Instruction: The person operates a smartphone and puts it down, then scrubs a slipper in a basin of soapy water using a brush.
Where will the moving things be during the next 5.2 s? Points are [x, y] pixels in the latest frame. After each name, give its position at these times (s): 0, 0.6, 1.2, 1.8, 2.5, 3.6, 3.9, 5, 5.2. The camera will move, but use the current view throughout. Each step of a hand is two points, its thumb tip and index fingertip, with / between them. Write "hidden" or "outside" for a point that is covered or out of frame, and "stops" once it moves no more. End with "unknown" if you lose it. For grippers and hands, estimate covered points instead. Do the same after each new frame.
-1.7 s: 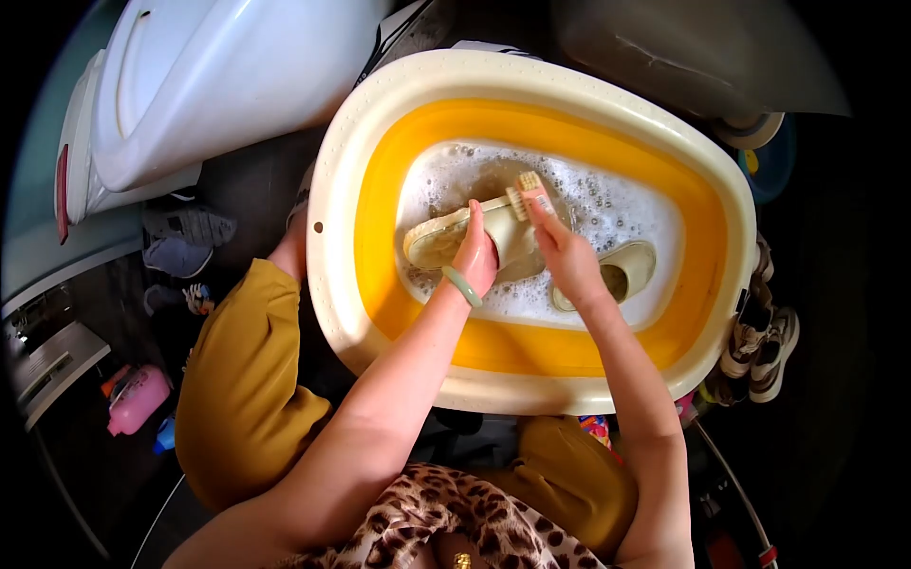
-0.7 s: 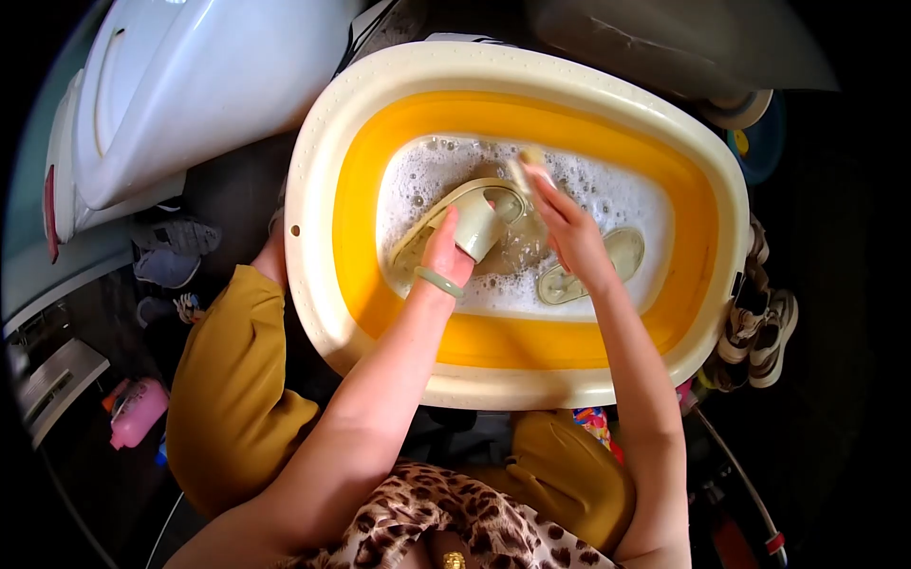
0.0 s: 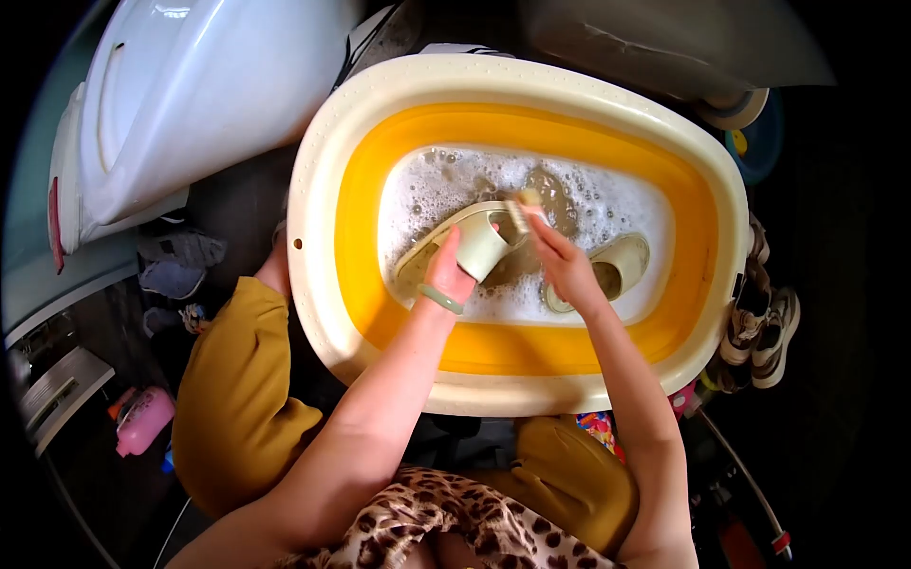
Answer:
pale green slipper: [463, 245] [471, 238] [459, 246] [471, 238] [467, 237] [475, 222] [476, 223] [486, 227] [490, 221]
pink scrub brush: [530, 216] [558, 233] [550, 222] [536, 202] [554, 200] [514, 235] [515, 230] [565, 224] [521, 234]
left hand: [437, 199]/[461, 194] [424, 189]/[453, 186] [484, 234]/[470, 220] [457, 177]/[453, 194] [451, 169]/[449, 188] [445, 163]/[446, 182] [443, 163]/[450, 178] [448, 176]/[461, 176] [457, 178]/[477, 175]
right hand: [529, 220]/[523, 198] [546, 242]/[544, 216] [542, 225]/[543, 201] [536, 205]/[528, 182] [546, 205]/[543, 184] [511, 251]/[500, 220] [510, 249]/[496, 218] [554, 243]/[547, 212] [519, 255]/[517, 222]

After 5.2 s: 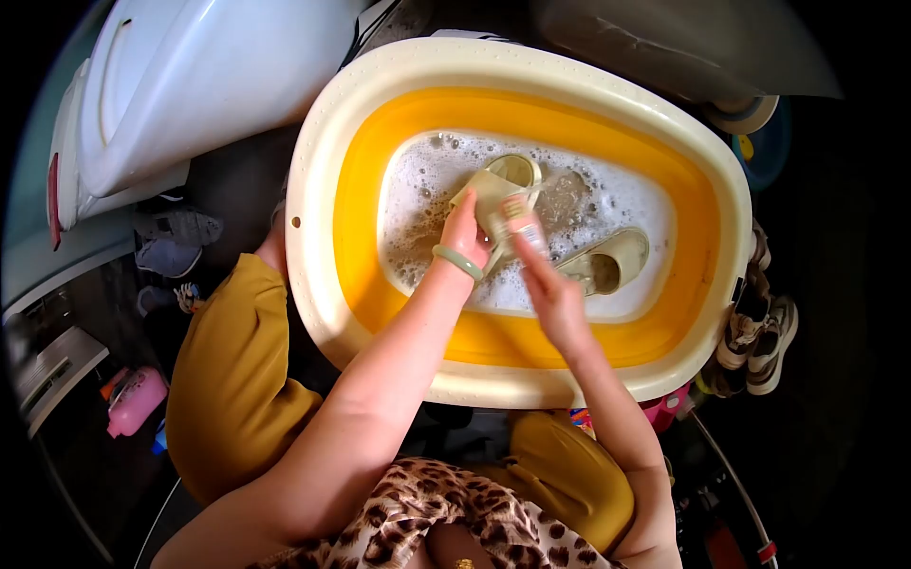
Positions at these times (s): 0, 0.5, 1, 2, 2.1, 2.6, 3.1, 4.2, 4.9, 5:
pale green slipper: [490, 211] [489, 214] [489, 213] [487, 210] [487, 210] [486, 215] [473, 221] [482, 219] [470, 210] [471, 208]
pink scrub brush: [521, 223] [513, 210] [521, 188] [514, 213] [518, 191] [546, 186] [550, 225] [517, 212] [530, 225] [527, 234]
left hand: [459, 165]/[479, 164] [456, 168]/[479, 166] [456, 165]/[480, 161] [451, 167]/[476, 166] [449, 162]/[479, 159] [456, 164]/[475, 163] [436, 171]/[463, 164] [446, 173]/[482, 167] [430, 159]/[456, 150] [429, 160]/[457, 151]
right hand: [518, 245]/[518, 212] [501, 231]/[495, 200] [508, 215]/[500, 186] [500, 236]/[492, 207] [503, 219]/[496, 190] [534, 198]/[534, 170] [533, 247]/[530, 217] [500, 233]/[491, 205] [528, 240]/[526, 202] [524, 247]/[523, 208]

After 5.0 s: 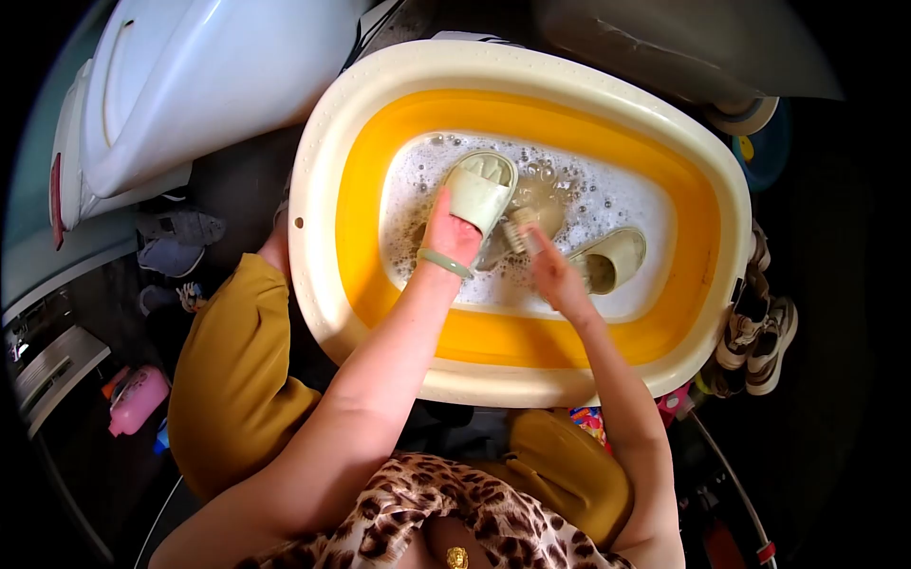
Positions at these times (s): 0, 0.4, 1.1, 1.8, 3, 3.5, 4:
pale green slipper: [471, 208] [473, 218] [465, 220] [463, 222] [458, 224] [471, 211] [459, 225]
pink scrub brush: [527, 233] [511, 192] [575, 210] [541, 234] [542, 247] stops
left hand: [430, 160]/[457, 151] [445, 168]/[469, 161] [477, 182]/[470, 180] [467, 173]/[464, 176] [468, 171]/[462, 169] [468, 178]/[464, 180] [472, 170]/[466, 171]
right hand: [524, 246]/[524, 207] [496, 217]/[497, 182] [560, 221]/[564, 191] [535, 241]/[522, 221] [417, 404]/[401, 379] [395, 447]/[379, 427] [410, 449]/[398, 431]

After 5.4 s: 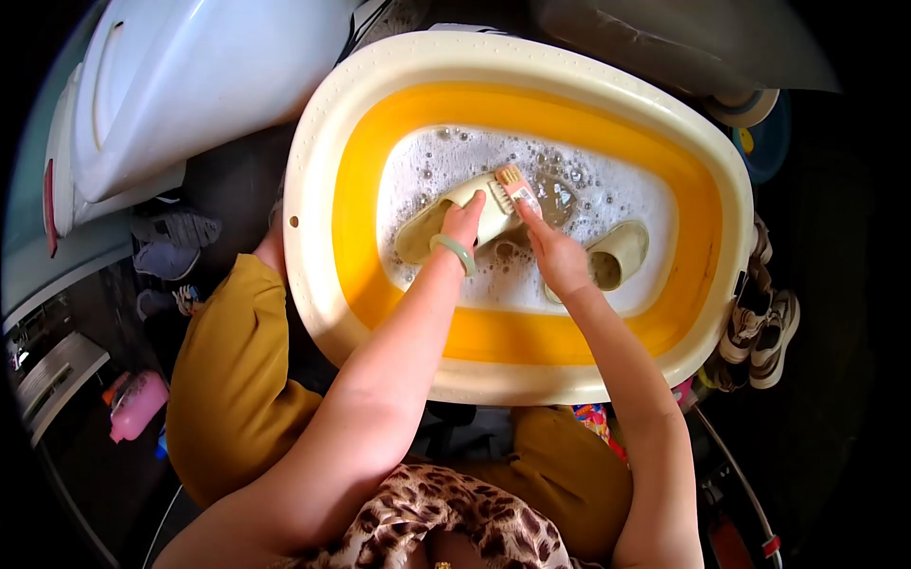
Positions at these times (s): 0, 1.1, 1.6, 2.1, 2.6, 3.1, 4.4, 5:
pale green slipper: [460, 219] [465, 217] [466, 218] [461, 220] [463, 220] [463, 219] [478, 220] [463, 181]
pink scrub brush: [517, 193] [536, 215] [574, 182] [496, 172] [513, 171] [535, 193] [587, 202] [615, 202]
left hand: [468, 167]/[471, 171] [468, 166]/[471, 172] [469, 168]/[469, 172] [469, 168]/[468, 172] [464, 170]/[464, 173] [461, 165]/[465, 167] [440, 206]/[418, 193] [437, 189]/[423, 178]
right hand: [522, 215]/[512, 186] [546, 224]/[537, 203] [571, 203]/[567, 177] [513, 177]/[508, 157] [523, 182]/[524, 159] [527, 195]/[527, 175] [579, 212]/[583, 187] [603, 210]/[606, 185]

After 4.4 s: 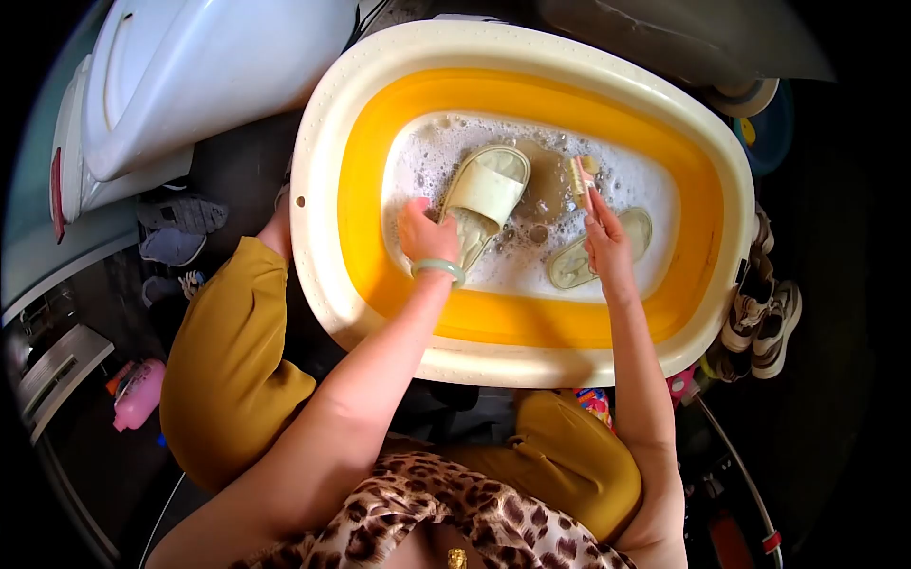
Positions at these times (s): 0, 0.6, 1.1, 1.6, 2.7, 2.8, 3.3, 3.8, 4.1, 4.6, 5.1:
pale green slipper: [478, 206] [460, 166] [510, 199] [499, 210] [485, 183] [487, 181] [491, 180] [499, 188] [516, 181] [508, 187] [495, 215]
pink scrub brush: [584, 185] [607, 183] [634, 200] [555, 267] [478, 199] [476, 194] [495, 164] [488, 185] [518, 174] [511, 268] [609, 327]
left hand: [441, 192]/[420, 180] [437, 175]/[424, 164] [492, 194]/[484, 181] [477, 198]/[485, 186] [420, 179]/[453, 161] [422, 172]/[455, 156] [442, 171]/[469, 157] [445, 182]/[468, 169] [459, 181]/[484, 169] [457, 200]/[439, 189] [479, 247]/[489, 223]
right hand: [578, 197]/[581, 173] [601, 195]/[604, 171] [627, 218]/[632, 192] [559, 286]/[554, 252] [465, 216]/[468, 192] [464, 208]/[467, 185] [474, 148]/[475, 137] [466, 177]/[474, 167] [492, 159]/[496, 144] [495, 270]/[500, 243] [602, 336]/[601, 295]

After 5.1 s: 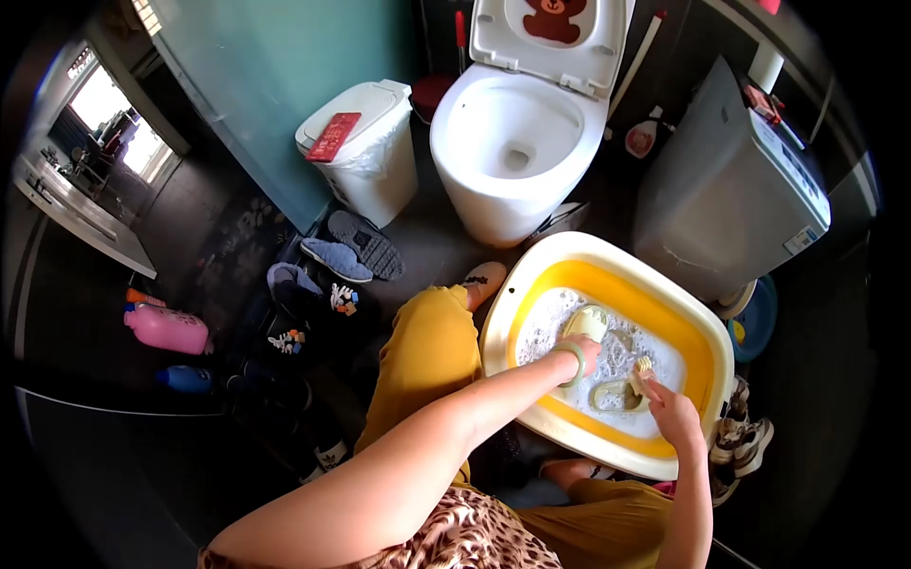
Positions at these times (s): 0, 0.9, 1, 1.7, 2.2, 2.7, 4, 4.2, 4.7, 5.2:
pale green slipper: [581, 336] [577, 336] [577, 336] [577, 336] [577, 336] [577, 336] [557, 323] [560, 327] stops
pink scrub brush: [643, 377] [633, 374] [632, 375] [647, 354] [653, 367] [656, 339] [590, 353] [561, 351] [558, 351] [570, 341]
left hand: [579, 339]/[582, 333] [576, 351]/[578, 346] [574, 352]/[577, 347] [544, 314]/[541, 304] [541, 342]/[531, 337] [542, 344]/[516, 335] [549, 336]/[533, 321] [550, 342]/[536, 323] stops
right hand: [641, 378]/[639, 362] [636, 376]/[633, 361] [636, 376]/[633, 361] [659, 358]/[654, 342] [657, 387]/[655, 364] [661, 354]/[659, 335] [584, 363]/[586, 347] [572, 352]/[569, 339] [563, 355]/[559, 338] [568, 338]/[563, 326]

